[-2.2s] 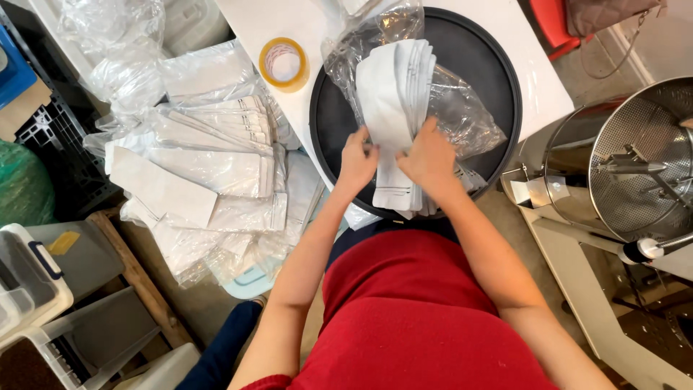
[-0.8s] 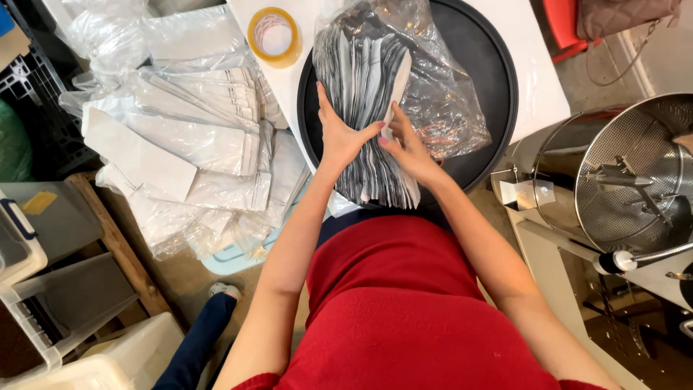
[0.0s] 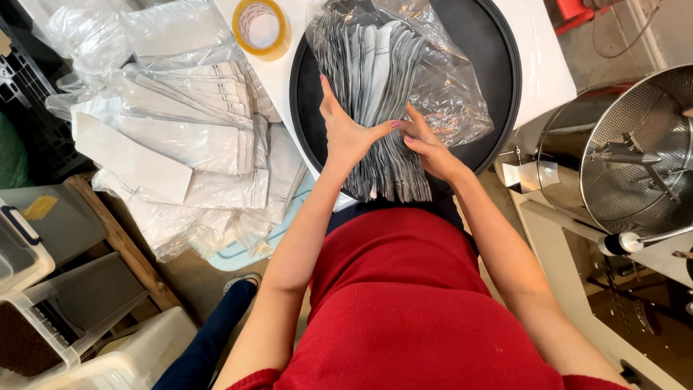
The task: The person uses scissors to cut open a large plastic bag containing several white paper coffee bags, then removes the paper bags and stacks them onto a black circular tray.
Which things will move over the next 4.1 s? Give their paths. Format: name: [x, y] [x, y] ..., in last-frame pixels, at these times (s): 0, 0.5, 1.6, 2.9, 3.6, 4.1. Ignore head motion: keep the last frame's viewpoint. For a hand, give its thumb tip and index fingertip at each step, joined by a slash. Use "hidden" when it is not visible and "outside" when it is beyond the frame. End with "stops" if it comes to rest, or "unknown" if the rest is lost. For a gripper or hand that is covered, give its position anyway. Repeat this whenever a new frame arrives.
left hand: [398, 118]/[317, 73] [399, 131]/[327, 79] [394, 131]/[323, 78] stops
right hand: [407, 139]/[406, 106] [414, 129]/[406, 107] [446, 124]/[444, 117] [445, 144]/[451, 124] [442, 144]/[454, 115] [439, 143]/[443, 120]

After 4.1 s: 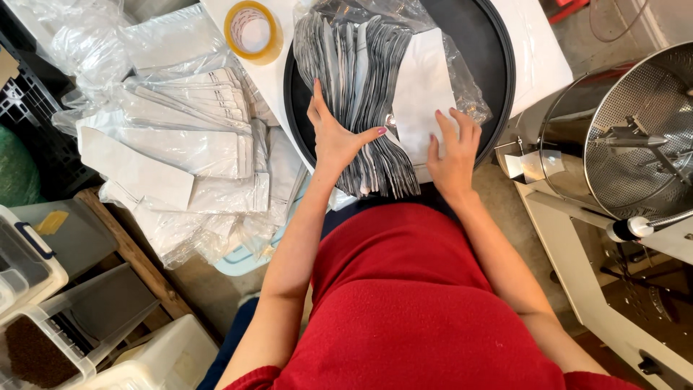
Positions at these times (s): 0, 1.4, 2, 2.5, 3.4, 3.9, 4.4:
right hand: [435, 136]/[436, 113] [433, 132]/[432, 125] [424, 125]/[428, 119] [419, 131]/[431, 125] [396, 138]/[391, 133] [412, 129]/[401, 127] [418, 135]/[413, 127]

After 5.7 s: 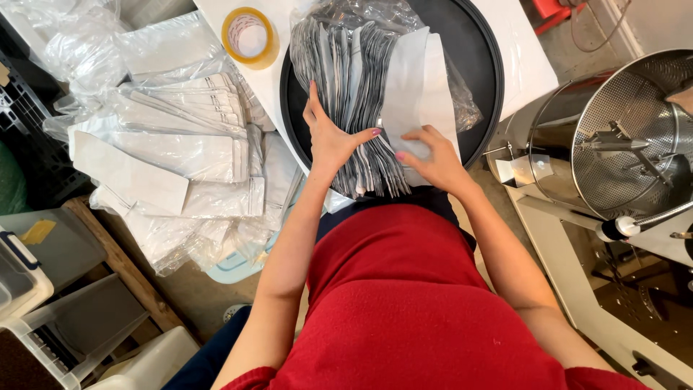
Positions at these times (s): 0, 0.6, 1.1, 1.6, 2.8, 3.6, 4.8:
right hand: [400, 154]/[403, 138] [404, 156]/[399, 145] [414, 144]/[415, 133] [398, 157]/[395, 152] [387, 150]/[385, 140] [433, 140]/[429, 129] [428, 135]/[421, 130]

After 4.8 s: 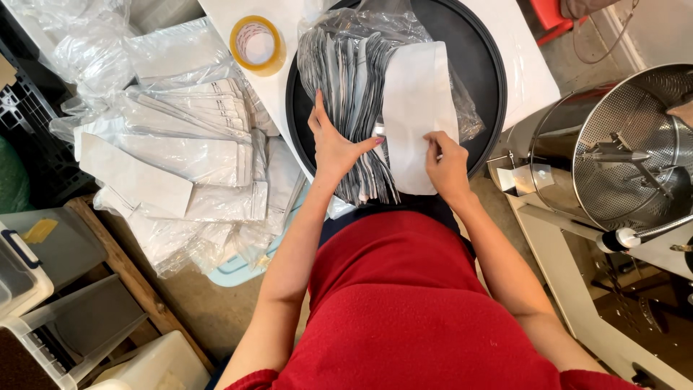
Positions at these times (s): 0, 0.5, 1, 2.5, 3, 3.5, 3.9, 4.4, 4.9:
right hand: [432, 143]/[426, 137] [379, 154]/[386, 128] [376, 151]/[380, 131] [396, 158]/[395, 141] [381, 163]/[382, 152] [388, 160]/[385, 149] [390, 159]/[386, 148] [400, 157]/[392, 144] [383, 163]/[381, 150]

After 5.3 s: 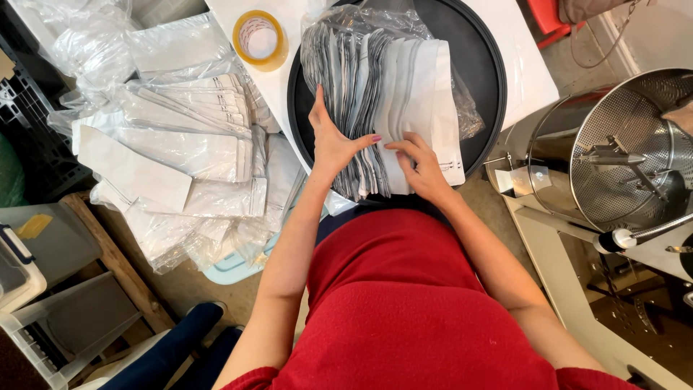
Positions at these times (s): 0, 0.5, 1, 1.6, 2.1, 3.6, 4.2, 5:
right hand: [399, 153]/[387, 145] [385, 161]/[387, 145] [391, 159]/[389, 144] [384, 164]/[381, 148] [391, 159]/[386, 147] [387, 163]/[381, 149] [374, 171]/[379, 152] [372, 173]/[376, 156]

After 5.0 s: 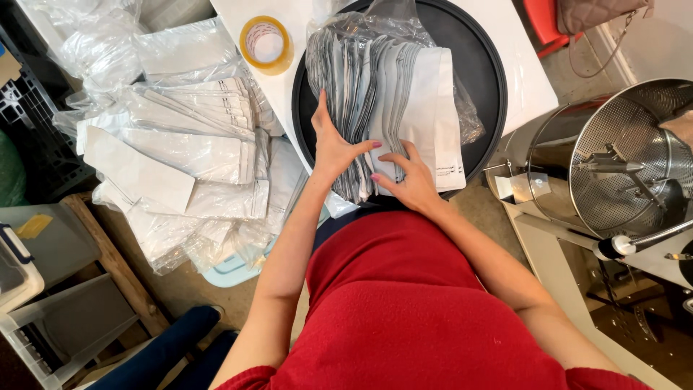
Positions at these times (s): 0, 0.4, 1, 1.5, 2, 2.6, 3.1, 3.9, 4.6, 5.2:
smaller stack of white paper coffee bags: [417, 119] [416, 120] [416, 120] [416, 116] [434, 104] stops
left hand: [381, 139]/[317, 86] [381, 138]/[317, 86] [375, 138]/[316, 88] [355, 139]/[320, 91] [353, 143]/[324, 91] [354, 142]/[323, 92] [376, 143]/[317, 94] [374, 138]/[320, 102] stops
right hand: [375, 177]/[379, 160] [382, 171]/[378, 158] [395, 168]/[399, 129] [389, 137]/[392, 99] [420, 123]/[414, 102] [418, 119]/[407, 93] [361, 123]/[372, 110] [375, 156]/[374, 129] [396, 146]/[388, 132] [401, 150]/[388, 140]

